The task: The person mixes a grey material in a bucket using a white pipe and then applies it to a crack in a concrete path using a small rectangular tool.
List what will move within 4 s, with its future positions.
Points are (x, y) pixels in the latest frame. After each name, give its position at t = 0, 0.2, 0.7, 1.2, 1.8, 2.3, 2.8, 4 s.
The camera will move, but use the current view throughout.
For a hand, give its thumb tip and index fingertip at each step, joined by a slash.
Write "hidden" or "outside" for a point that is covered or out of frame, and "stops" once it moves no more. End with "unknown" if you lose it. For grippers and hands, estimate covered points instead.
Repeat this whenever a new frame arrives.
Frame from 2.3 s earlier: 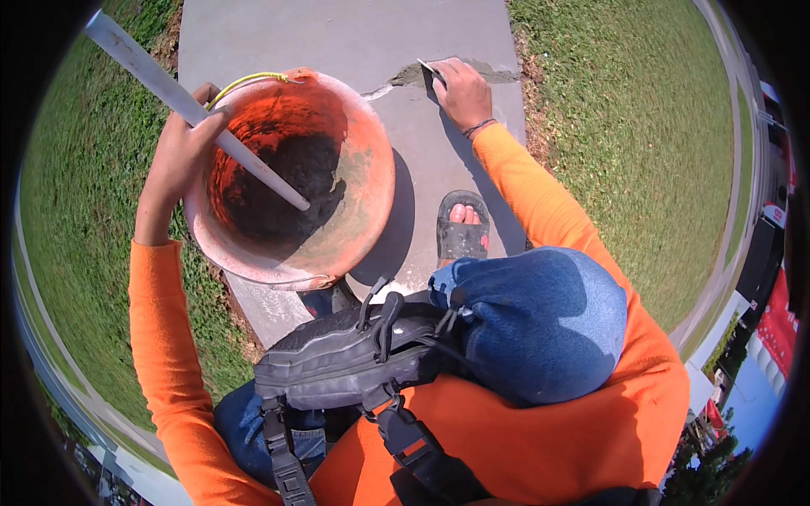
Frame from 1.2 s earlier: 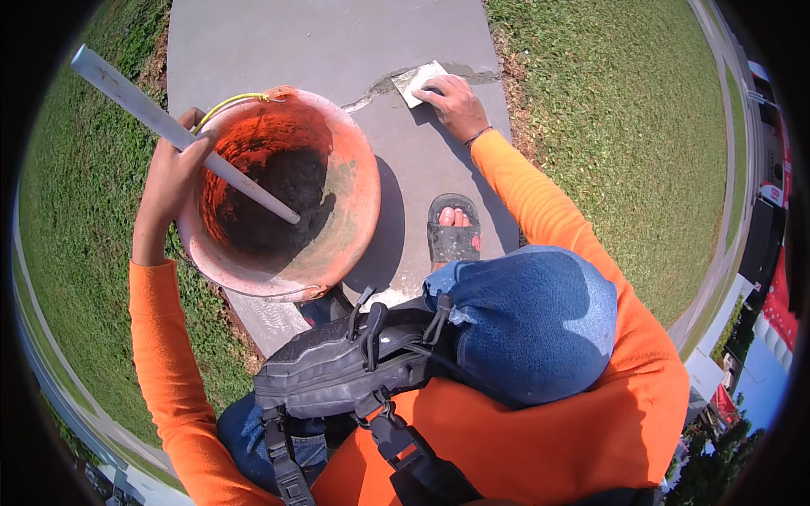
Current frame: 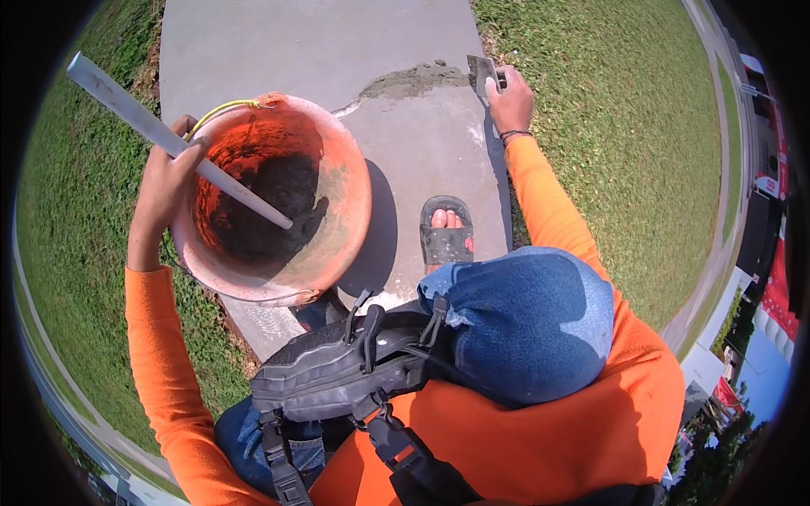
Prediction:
small rectangular scraper: (483, 76) (458, 85) (475, 83) (472, 98) (496, 81) (472, 74) (464, 69) (465, 89)
right hand: (489, 83)/(495, 74) (471, 102)/(468, 90) (485, 97)/(490, 88) (477, 105)/(481, 105) (500, 81)/(508, 71) (474, 67)/(483, 64) (471, 85)/(468, 69) (468, 112)/(456, 96)

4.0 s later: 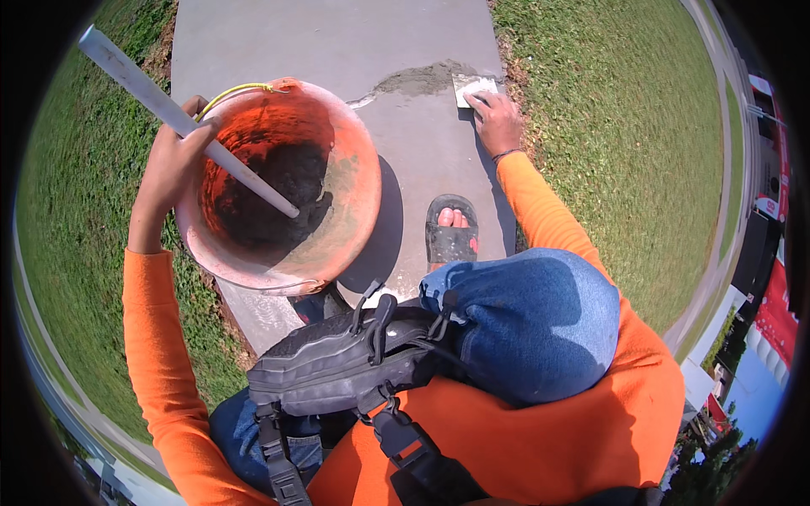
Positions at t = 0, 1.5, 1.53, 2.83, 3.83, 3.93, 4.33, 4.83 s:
small rectangular scraper: (475, 91) (465, 60) (459, 59) (391, 105) (396, 110) (393, 88) (384, 102) (394, 101)
right hand: (476, 113)/(466, 97) (466, 70)/(472, 64) (461, 70)/(466, 64) (407, 126)/(389, 116) (412, 124)/(396, 115) (408, 102)/(394, 92) (399, 122)/(383, 114) (409, 119)/(394, 107)

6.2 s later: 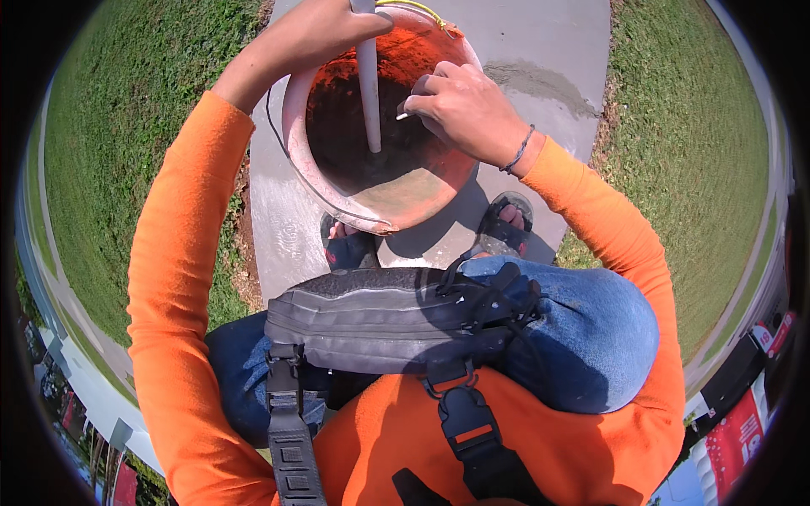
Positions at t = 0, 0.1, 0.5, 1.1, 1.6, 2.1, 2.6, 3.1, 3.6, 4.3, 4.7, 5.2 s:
orange bucket with yellow handle: (382, 119) (385, 121) (396, 127) (400, 123) (400, 119) (401, 121) (378, 117) (336, 146) (305, 153) (318, 145) stops
white pipe: (367, 63) (374, 65) (405, 73) (415, 76) (413, 77) (405, 78) (347, 72) (207, 147) (190, 148) (209, 102) stops
small rectangular scraper: (405, 115) (416, 136) (406, 158) (400, 152) (397, 149) (413, 170) (465, 105) (493, 48) (457, 78) (468, 67) (464, 65) (472, 69)
left hand: (380, 19)/(378, 9) (387, 25)/(385, 15) (421, 33)/(418, 21) (443, 34)/(441, 21) (450, 30)/(450, 17) (434, 31)/(439, 16) (352, 24)/(337, 22) (248, 119)/(248, 116) (215, 124)/(213, 128) (253, 97)/(238, 102) (253, 98)/(238, 103) (260, 100)/(242, 107)
right hand: (428, 113)/(418, 111) (434, 134)/(425, 135) (427, 158)/(417, 153) (416, 156)/(411, 150) (412, 153)/(409, 148) (403, 148)/(400, 145) (477, 93)/(460, 85) (504, 44)/(500, 36) (473, 93)/(461, 73) (479, 64)/(479, 52) (477, 61)/(478, 48) (483, 66)/(485, 57)

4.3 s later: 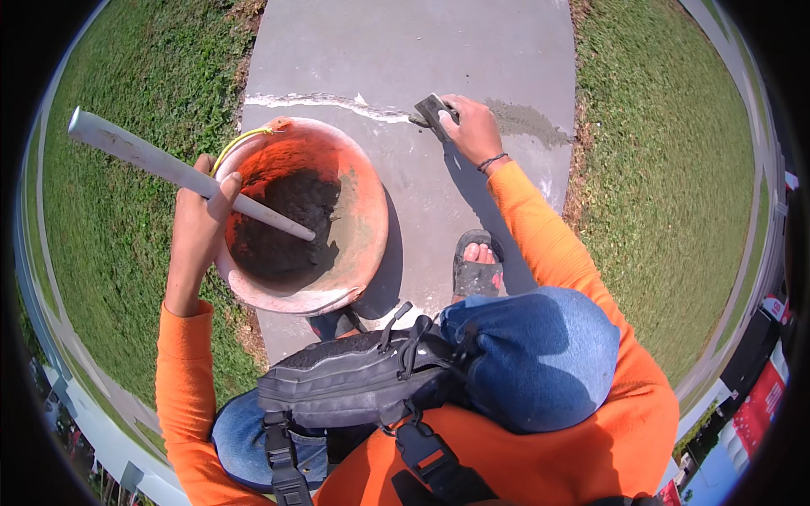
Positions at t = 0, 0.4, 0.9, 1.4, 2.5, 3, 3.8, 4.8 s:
white pipe: (195, 181) (192, 181) (195, 180) (195, 180) (197, 173) (196, 179) (197, 170) (199, 164)
small rectangular scraper: (435, 115) (432, 114) (440, 117) (433, 118) (480, 124) (409, 120) (426, 111) (408, 106)
right hand: (445, 111)/(445, 98) (444, 108)/(444, 95) (450, 112)/(451, 102) (445, 124)/(439, 111) (489, 121)/(495, 105) (417, 136)/(411, 113) (435, 112)/(430, 96) (419, 115)/(409, 99)

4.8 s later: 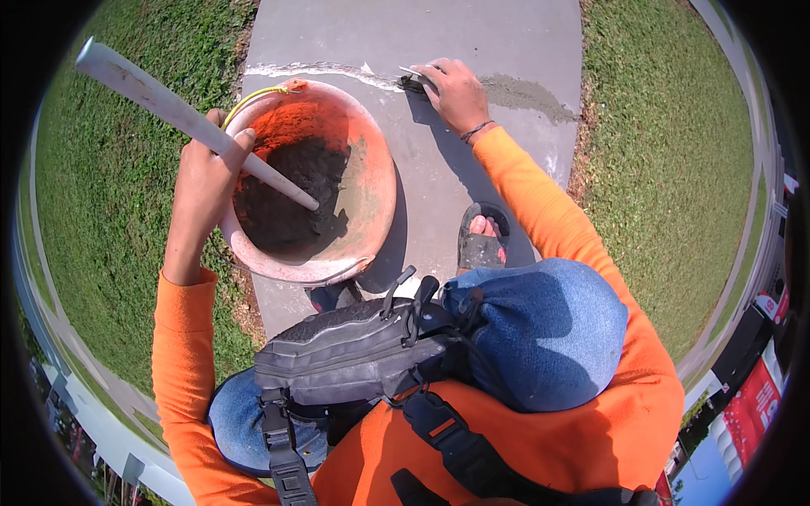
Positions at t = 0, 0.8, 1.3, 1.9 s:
white pipe: (200, 128) (201, 130) (194, 147) (197, 135)
small rectangular scraper: (415, 76) (482, 88) (397, 90) (419, 85)
right hand: (426, 85)/(417, 69) (482, 98)/(485, 83) (398, 107)/(386, 89) (427, 74)/(428, 66)

